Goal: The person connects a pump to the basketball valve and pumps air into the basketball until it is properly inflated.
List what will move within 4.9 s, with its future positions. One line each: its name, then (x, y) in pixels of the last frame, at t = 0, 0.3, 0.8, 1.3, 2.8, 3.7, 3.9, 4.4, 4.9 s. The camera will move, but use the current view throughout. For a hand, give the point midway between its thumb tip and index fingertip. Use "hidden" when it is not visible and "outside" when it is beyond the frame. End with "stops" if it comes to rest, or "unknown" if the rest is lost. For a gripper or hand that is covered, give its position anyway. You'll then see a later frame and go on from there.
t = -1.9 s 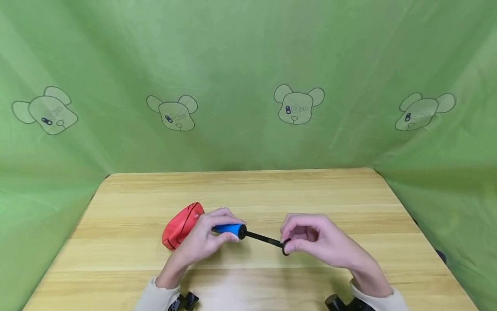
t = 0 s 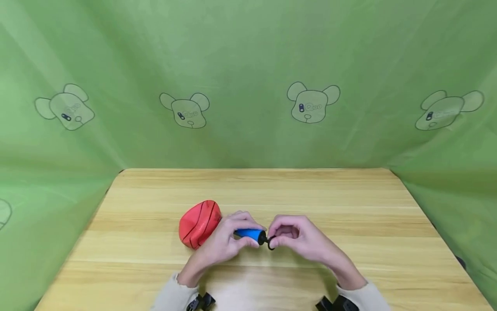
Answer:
blue and black hand pump: (254, 235) (250, 232) (252, 232) (246, 226) (245, 227) (243, 225) (240, 223) (248, 230) (246, 228)
left hand: (275, 235) (272, 232) (273, 233) (267, 227) (267, 228) (265, 227) (263, 225) (270, 232) (269, 229)
right hand: (283, 240) (300, 245) (283, 238) (312, 245) (294, 239) (296, 238) (302, 237) (281, 236) (294, 239)

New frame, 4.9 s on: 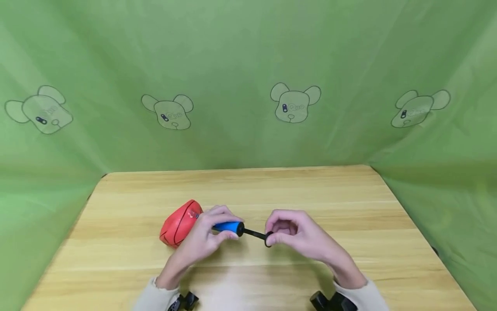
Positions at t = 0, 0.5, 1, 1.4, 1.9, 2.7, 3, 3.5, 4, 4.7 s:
right hand: (279, 236) (281, 238) (268, 236) (284, 239) (268, 235) (269, 237) (278, 238) (272, 238) (292, 244) (279, 239)

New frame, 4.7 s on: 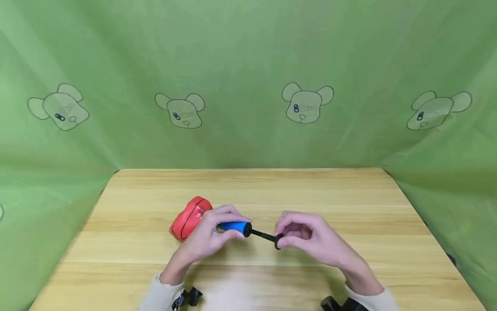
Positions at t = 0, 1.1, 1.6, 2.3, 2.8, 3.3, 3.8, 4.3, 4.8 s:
blue and black hand pump: (239, 228) (238, 228) (247, 232) (248, 233) (244, 230) (249, 236) (246, 233) (242, 227) (250, 234)
left hand: (261, 228) (261, 228) (266, 231) (270, 234) (266, 230) (270, 235) (269, 233) (263, 227) (272, 235)
right hand: (289, 240) (294, 240) (283, 239) (278, 239) (299, 246) (290, 245) (282, 242) (307, 244) (281, 238)

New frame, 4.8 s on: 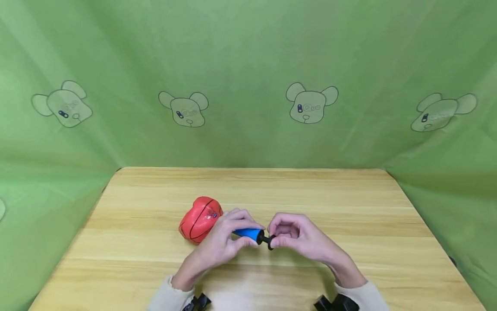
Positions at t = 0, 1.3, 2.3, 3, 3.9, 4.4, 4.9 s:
blue and black hand pump: (252, 234) (244, 224) (247, 227) (244, 225) (243, 224) (251, 232) (248, 226)
left hand: (275, 236) (264, 224) (267, 227) (265, 225) (264, 225) (271, 232) (270, 226)
right hand: (284, 239) (309, 237) (293, 234) (312, 240) (306, 239) (287, 237) (288, 232)

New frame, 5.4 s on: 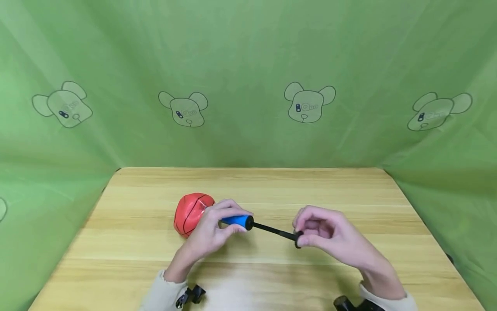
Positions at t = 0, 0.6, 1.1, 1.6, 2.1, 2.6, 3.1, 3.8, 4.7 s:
blue and black hand pump: (241, 221) (250, 230) (245, 225) (244, 224) (251, 232) (243, 224) (250, 230) (246, 226) (249, 229)
left hand: (264, 223) (270, 230) (266, 226) (264, 225) (270, 230) (263, 223) (270, 229) (265, 226) (268, 229)
right hand: (305, 235) (284, 234) (290, 233) (301, 235) (281, 235) (309, 240) (279, 232) stops

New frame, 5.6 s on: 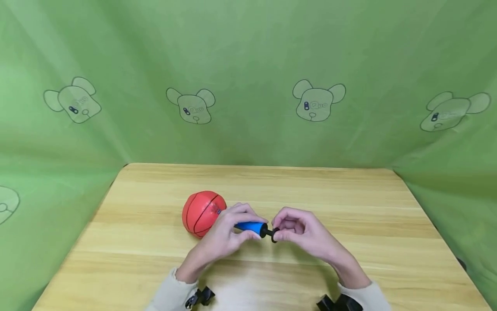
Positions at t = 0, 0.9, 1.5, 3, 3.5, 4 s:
right hand: (287, 231) (287, 234) (288, 234) (304, 242) (296, 240) (288, 234)

